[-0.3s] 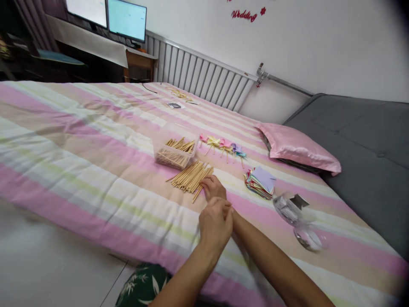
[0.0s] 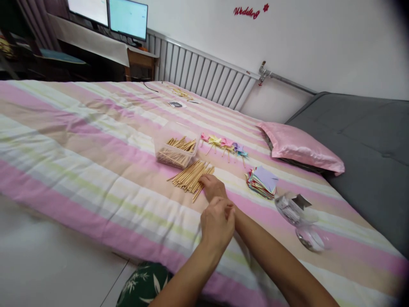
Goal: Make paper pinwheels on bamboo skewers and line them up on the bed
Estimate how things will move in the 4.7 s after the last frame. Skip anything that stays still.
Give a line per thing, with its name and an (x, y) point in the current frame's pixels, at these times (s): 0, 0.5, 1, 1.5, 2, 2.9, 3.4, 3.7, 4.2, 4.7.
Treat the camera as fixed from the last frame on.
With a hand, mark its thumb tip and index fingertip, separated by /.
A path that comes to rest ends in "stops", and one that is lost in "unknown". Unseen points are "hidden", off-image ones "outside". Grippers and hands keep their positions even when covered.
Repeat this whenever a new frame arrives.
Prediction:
bamboo skewer: hidden (202, 184) (220, 178) (243, 197) (248, 198) (239, 195) (239, 195) (232, 190) (226, 187) (226, 187)
left hand: (231, 210)/(234, 207) (229, 208)/(233, 205) (233, 199)/(234, 193) (249, 206)/(245, 199) (247, 206)/(244, 202) (238, 217)/(235, 217) (239, 216)/(234, 217) (236, 213)/(229, 212) (230, 209)/(225, 202) (229, 210)/(225, 203)
right hand: (202, 183)/(197, 182) (203, 184)/(199, 185) (216, 194)/(212, 190) (239, 206)/(233, 199) (271, 177)/(271, 173) (264, 175)/(264, 173) (266, 174)/(265, 176) (268, 179)/(265, 174) (266, 178)/(272, 170) (266, 180)/(268, 171)

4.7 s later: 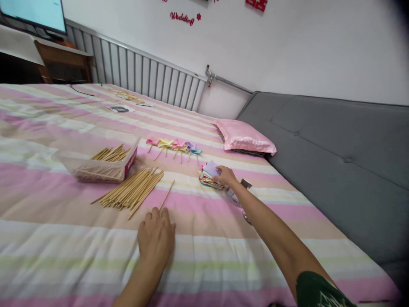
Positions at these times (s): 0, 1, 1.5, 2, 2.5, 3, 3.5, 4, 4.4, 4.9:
purple paper square: (212, 169) (212, 170) (212, 170) (212, 170) (212, 170) (212, 169) (214, 168) (219, 165) (227, 159) (212, 184)
right hand: (213, 178)/(216, 168) (215, 179)/(216, 169) (214, 178)/(215, 170) (214, 178)/(215, 170) (215, 178)/(215, 170) (214, 178)/(215, 170) (216, 173)/(215, 173) (223, 168)/(221, 168) (232, 162)/(233, 163) (225, 196)/(218, 189)

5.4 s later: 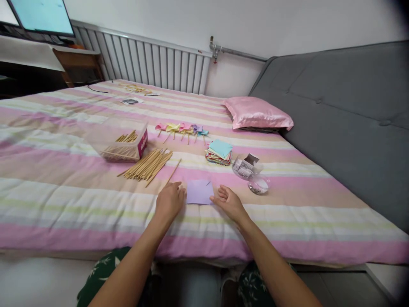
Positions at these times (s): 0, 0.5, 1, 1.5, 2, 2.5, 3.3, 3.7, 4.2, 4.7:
purple paper square: (199, 192) (203, 191) (202, 200) (192, 187) (197, 190) (200, 197) (201, 200) (202, 201) (202, 196) (204, 197)
left hand: (182, 188)/(181, 183) (201, 190)/(197, 186) (204, 192)/(202, 192) (190, 183)/(189, 181) (193, 185)/(194, 183) (199, 190)/(198, 196) (205, 196)/(204, 199) (205, 199)/(204, 199) (205, 194)/(202, 195) (207, 195)/(205, 195)
right hand: (211, 198)/(219, 183) (212, 190)/(210, 182) (212, 190)/(206, 183) (218, 191)/(215, 182) (207, 201)/(201, 199) (208, 200)/(207, 203) (207, 201)/(211, 206) (207, 201)/(211, 206) (208, 197)/(218, 180) (210, 195)/(208, 197)

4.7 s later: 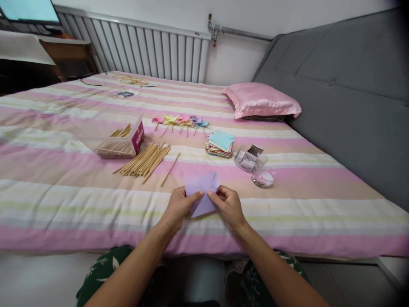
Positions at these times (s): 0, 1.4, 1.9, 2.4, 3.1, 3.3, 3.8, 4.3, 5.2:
purple paper square: (203, 194) (204, 207) (204, 204) (205, 204) (205, 204) (205, 203) (205, 202) (205, 203) (197, 197)
left hand: (206, 192)/(204, 191) (207, 204)/(204, 205) (206, 200)/(204, 202) (206, 197)/(205, 202) (205, 197)/(204, 202) (205, 197)/(205, 202) (206, 196)/(206, 202) (207, 198)/(205, 202) (197, 191)/(196, 193)
right hand: (209, 192)/(208, 194) (205, 200)/(207, 203) (207, 196)/(205, 196) (209, 195)/(206, 196) (208, 195)/(206, 196) (208, 196)/(205, 194) (208, 195)/(205, 193) (207, 197)/(203, 194) (209, 204)/(204, 202)

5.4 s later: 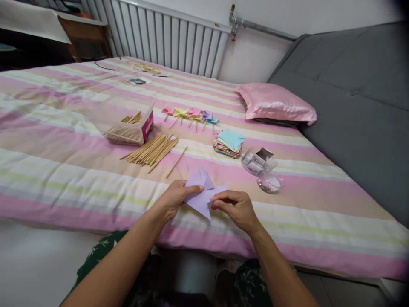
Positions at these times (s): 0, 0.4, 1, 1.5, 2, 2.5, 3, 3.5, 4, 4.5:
purple paper square: (204, 193) (205, 190) (206, 190) (207, 191) (207, 191) (209, 189) (213, 196) (209, 200) (196, 186) (200, 187)
left hand: (206, 188)/(204, 191) (209, 187)/(205, 191) (211, 188)/(208, 194) (213, 190)/(209, 196) (213, 190)/(207, 196) (211, 186)/(210, 188) (213, 191)/(212, 194) (214, 195)/(212, 194) (199, 179)/(195, 177) (204, 183)/(200, 181)
right hand: (213, 202)/(211, 201) (214, 194)/(214, 198) (214, 191)/(217, 198) (214, 191)/(218, 199) (213, 193)/(217, 200) (212, 190)/(214, 186) (215, 192)/(216, 195) (212, 194)/(212, 195) (212, 201)/(208, 189) (207, 199)/(205, 195)

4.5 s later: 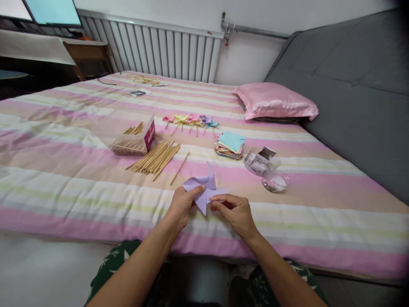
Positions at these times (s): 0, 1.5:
left hand: (207, 187)/(204, 186) (215, 190)/(213, 188)
right hand: (212, 203)/(209, 200) (216, 194)/(216, 199)

